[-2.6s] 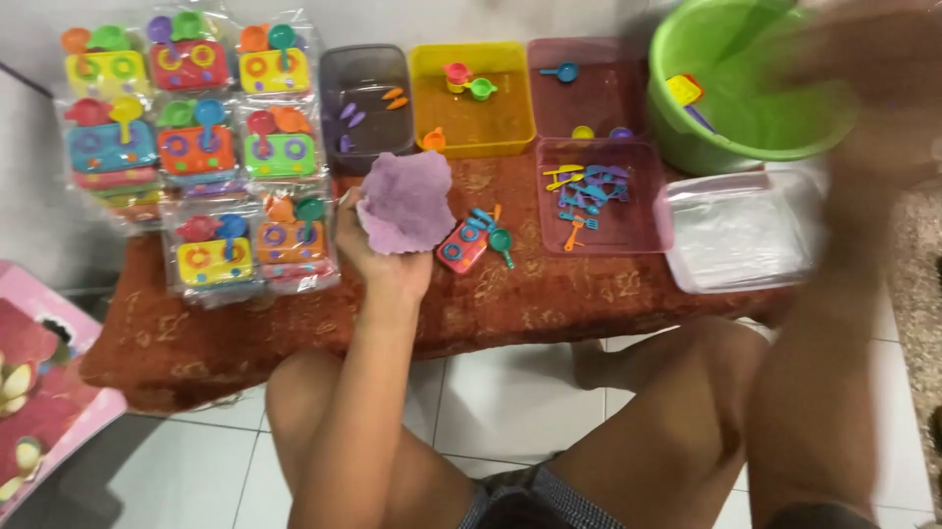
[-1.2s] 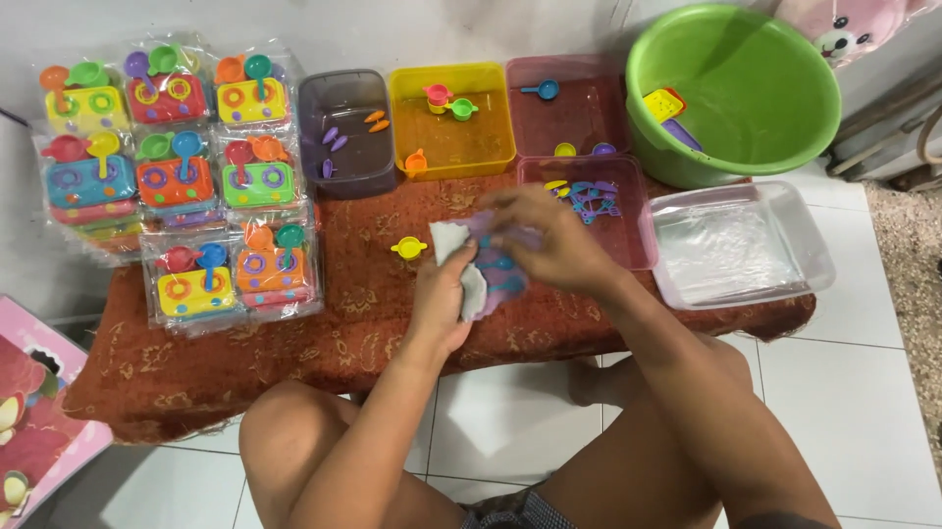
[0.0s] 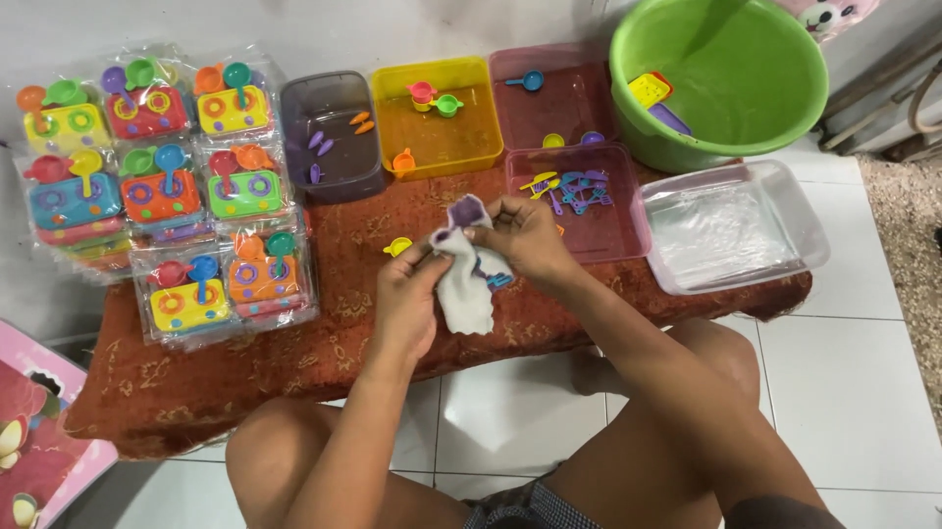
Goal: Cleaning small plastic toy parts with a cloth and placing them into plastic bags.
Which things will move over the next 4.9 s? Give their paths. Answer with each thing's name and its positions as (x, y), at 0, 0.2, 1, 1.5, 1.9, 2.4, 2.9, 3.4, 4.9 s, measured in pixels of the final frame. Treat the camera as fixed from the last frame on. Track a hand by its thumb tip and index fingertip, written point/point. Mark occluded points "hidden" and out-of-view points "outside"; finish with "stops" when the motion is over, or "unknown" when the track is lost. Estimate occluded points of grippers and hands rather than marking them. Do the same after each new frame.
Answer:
purple and white cloth: (465, 272) (455, 258) (463, 264) (461, 260) (447, 241) (443, 239) (440, 235) (443, 234) (452, 232)
bunch of blue toy utensils: (497, 278) (483, 281) (489, 273) (484, 273) (473, 249) (478, 235) (475, 224) hidden (485, 241)
left hand: (445, 254)/(444, 231) (443, 243)/(431, 233) (452, 248)/(445, 237) (451, 254)/(439, 239) (426, 240)/(421, 219) (423, 234)/(429, 228) (440, 234)/(432, 231) (443, 235)/(437, 241) (447, 229)/(438, 238)
right hand: (461, 236)/(474, 225) (480, 220)/(466, 223) (464, 236)/(461, 232) (462, 244)/(455, 233) (459, 232)/(456, 231) (473, 218)/(471, 198) (516, 196)/(492, 195) (474, 218)/(468, 220) (477, 207)/(482, 216)

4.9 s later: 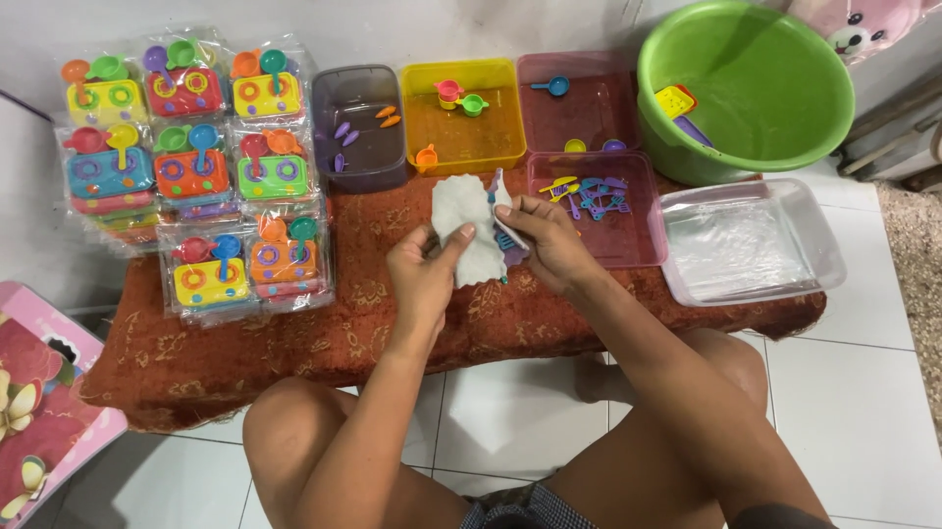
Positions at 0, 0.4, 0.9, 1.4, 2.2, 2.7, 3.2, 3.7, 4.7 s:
purple and white cloth: (474, 229) (473, 238) (478, 235) (478, 235) (474, 242) (475, 237) (457, 225) (467, 224) (458, 216)
bunch of blue toy utensils: (506, 240) (497, 258) (501, 254) (506, 250) hidden hidden (473, 208) stops
left hand: (470, 226)/(460, 234) (475, 234)/(468, 238) (467, 237)/(466, 233) (476, 236)/(470, 232) (480, 248)/(467, 236) (470, 243)/(465, 228) (458, 234)/(440, 209) (463, 242)/(462, 236) (444, 221)/(454, 238)
right hand: (499, 206)/(504, 215) (480, 228)/(492, 231) (485, 218)/(494, 224) (489, 215)/(497, 229) (476, 228)/(484, 233) (483, 220)/(491, 228) (493, 226)/(492, 226) stops

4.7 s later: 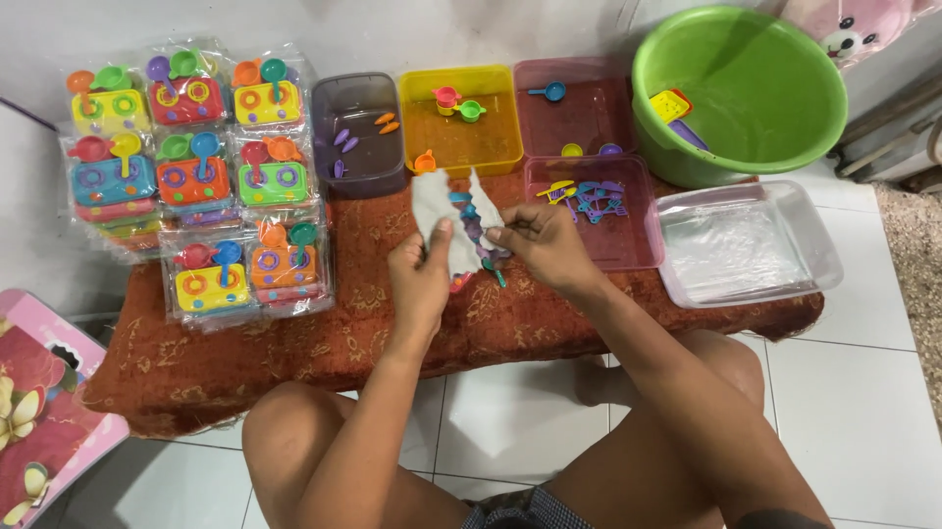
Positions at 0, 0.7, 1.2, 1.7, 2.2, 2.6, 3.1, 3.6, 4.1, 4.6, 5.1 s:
purple and white cloth: (456, 222) (468, 237) (404, 226) (396, 279) (407, 268) (372, 290) stops
red toy stove with blue burners: (461, 281) (461, 281) (461, 281) (461, 281) (461, 281) (461, 281) (461, 281) (461, 281) (436, 273) (447, 217) (466, 253)
clear plastic bag: hidden hidden hidden hidden hidden (719, 251) (620, 211) (463, 254) (407, 254) (409, 249) (448, 241)
bunch of blue toy utensils: (468, 213) (492, 237) (485, 223) (479, 290) stops
left hand: (442, 226)/(452, 243) (460, 232)/(457, 247) (393, 220)/(401, 242) (388, 264)/(372, 259) (425, 263)/(417, 251) (477, 292)/(471, 270) (523, 309)/(513, 262) (449, 249)/(437, 221) (399, 238)/(391, 223) (409, 231)/(399, 217) (439, 236)/(442, 217)
right hand: (488, 236)/(494, 232) (490, 223)/(490, 206) (490, 212)/(502, 200) (495, 251)/(501, 241) (675, 245)/(686, 244) (674, 252)/(672, 257) (649, 212)/(636, 211) (503, 204)/(496, 216) (446, 289)/(428, 263) (453, 222)/(450, 197) (447, 235)/(467, 245)

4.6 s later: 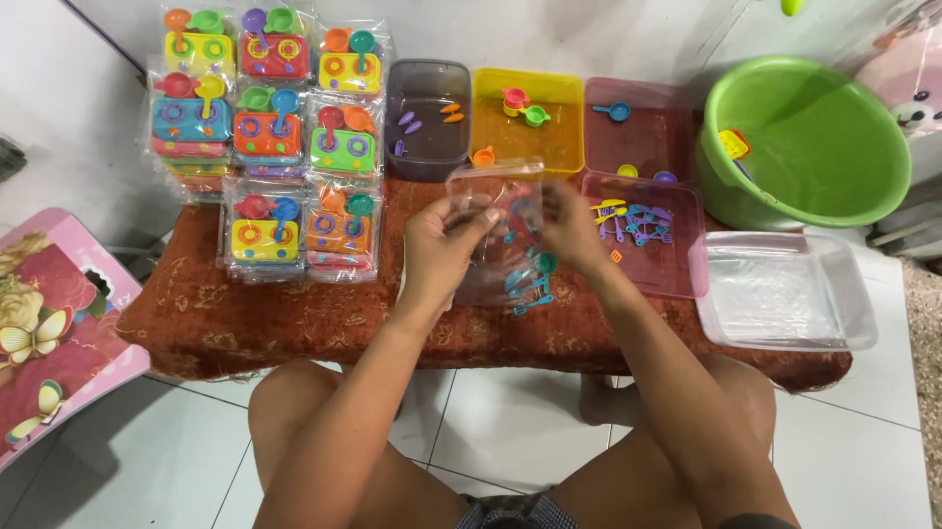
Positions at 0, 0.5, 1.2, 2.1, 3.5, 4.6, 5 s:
red toy stove with blue burners: (521, 210) (546, 247) (583, 234) (584, 185) (573, 202) (562, 234) (552, 215)
clear plastic bag: (493, 232) (532, 231) (515, 269) (530, 278) (535, 274) (539, 263) (536, 251)
left hand: (499, 215)/(488, 200) (527, 225)/(536, 207) (552, 240)/(539, 206) (552, 241)/(554, 240) (549, 234)/(551, 230) (548, 220)/(545, 207) (538, 191)/(539, 182)
right hand: (524, 217)/(527, 192) (530, 226)/(545, 240) (582, 216)/(583, 222) (572, 222)/(598, 170) (590, 204)/(594, 192) (568, 215)/(573, 203) (577, 209)/(579, 194)

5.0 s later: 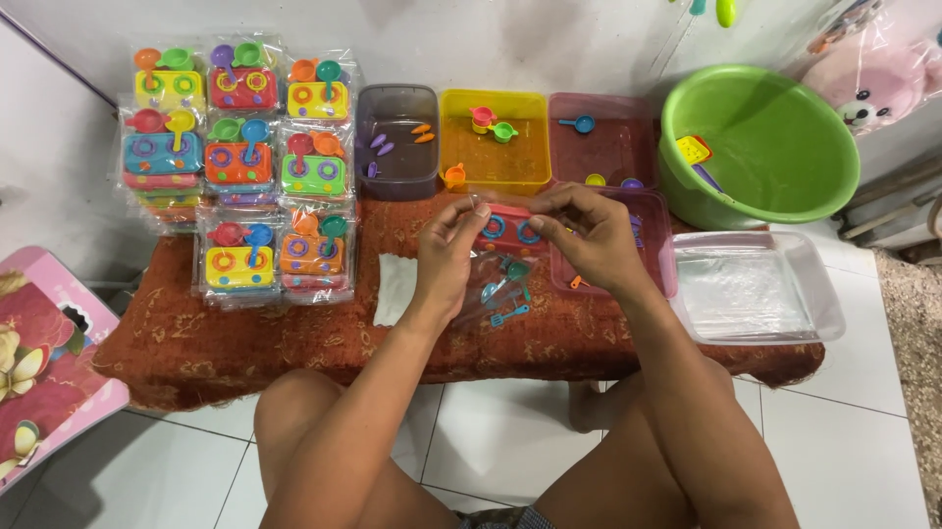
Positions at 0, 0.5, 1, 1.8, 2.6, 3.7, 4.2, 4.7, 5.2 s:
red toy stove with blue burners: (509, 229) (518, 232) (529, 230) (558, 252) (542, 263) (443, 253) (447, 259) (448, 273) (476, 305)
clear plastic bag: (496, 264) (511, 253) (535, 228) (568, 233) (533, 225) (413, 174) (421, 182) (428, 195) (502, 240)
small orange toy carrot: hidden hidden hidden hidden hidden (499, 263) (518, 242) (546, 211) (589, 162)
left hand: (492, 207)/(494, 198) (508, 206)/(502, 201) (535, 273)/(521, 215) (533, 281)/(525, 249) (587, 305)/(510, 223) (414, 199)/(438, 185) (420, 201)/(446, 189) (426, 207)/(450, 199) (498, 254)/(509, 251)
right hand: (532, 222)/(533, 208) (534, 231)/(536, 217) (552, 216)/(558, 224) (582, 202)/(583, 206) (539, 202)/(541, 197) (510, 255)/(502, 247) (503, 269)/(500, 267) (513, 238)/(504, 235) (591, 169)/(600, 161)

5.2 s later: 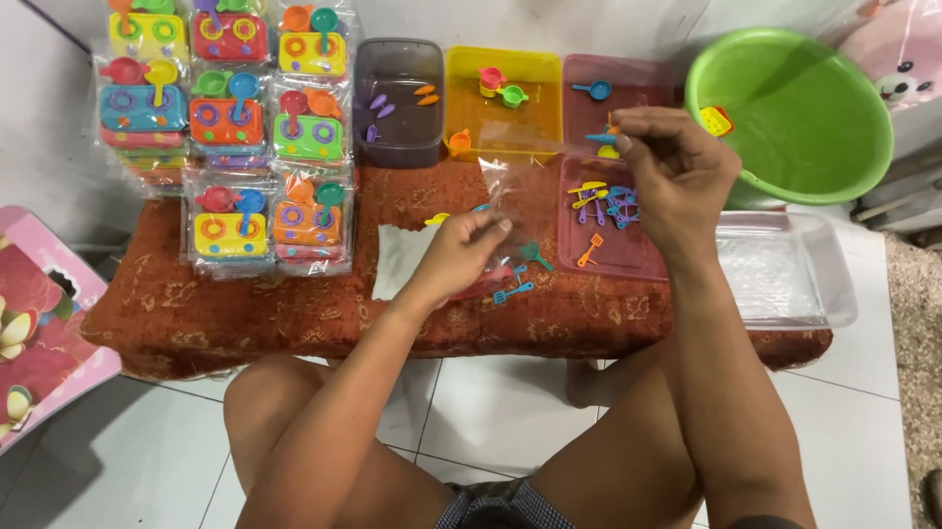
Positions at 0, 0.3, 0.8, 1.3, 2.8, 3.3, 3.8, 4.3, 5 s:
red toy stove with blue burners: (483, 282) (496, 292) (503, 284) (511, 271) (505, 279) (506, 277) (503, 276) (509, 271) (501, 270)
clear plastic bag: (512, 213) (532, 225) (530, 235) (526, 228) (535, 215) (528, 227) (527, 227) (528, 229) (516, 207)
small orange toy carrot: (612, 131) (588, 157) hidden hidden (604, 141) (582, 162) (562, 180) (554, 194) hidden
small blue toy vegetable: (601, 138) (583, 166) (562, 194) (551, 200) hidden hidden hidden hidden hidden
left hand: (508, 228)/(520, 225) (530, 244)/(541, 241) (529, 237)/(531, 235) (533, 233)/(536, 230) (529, 224)/(533, 228) (533, 229)/(535, 224) (525, 210)/(538, 217) (535, 216)/(543, 198) (522, 192)/(533, 178)
right hand: (615, 138)/(625, 129) (588, 164)/(595, 148) (578, 191)/(576, 178) (569, 193)/(568, 180) (614, 135)/(613, 126) (564, 174)/(563, 167) (566, 179)/(559, 167) (565, 182)/(548, 176) (570, 157)/(560, 137)

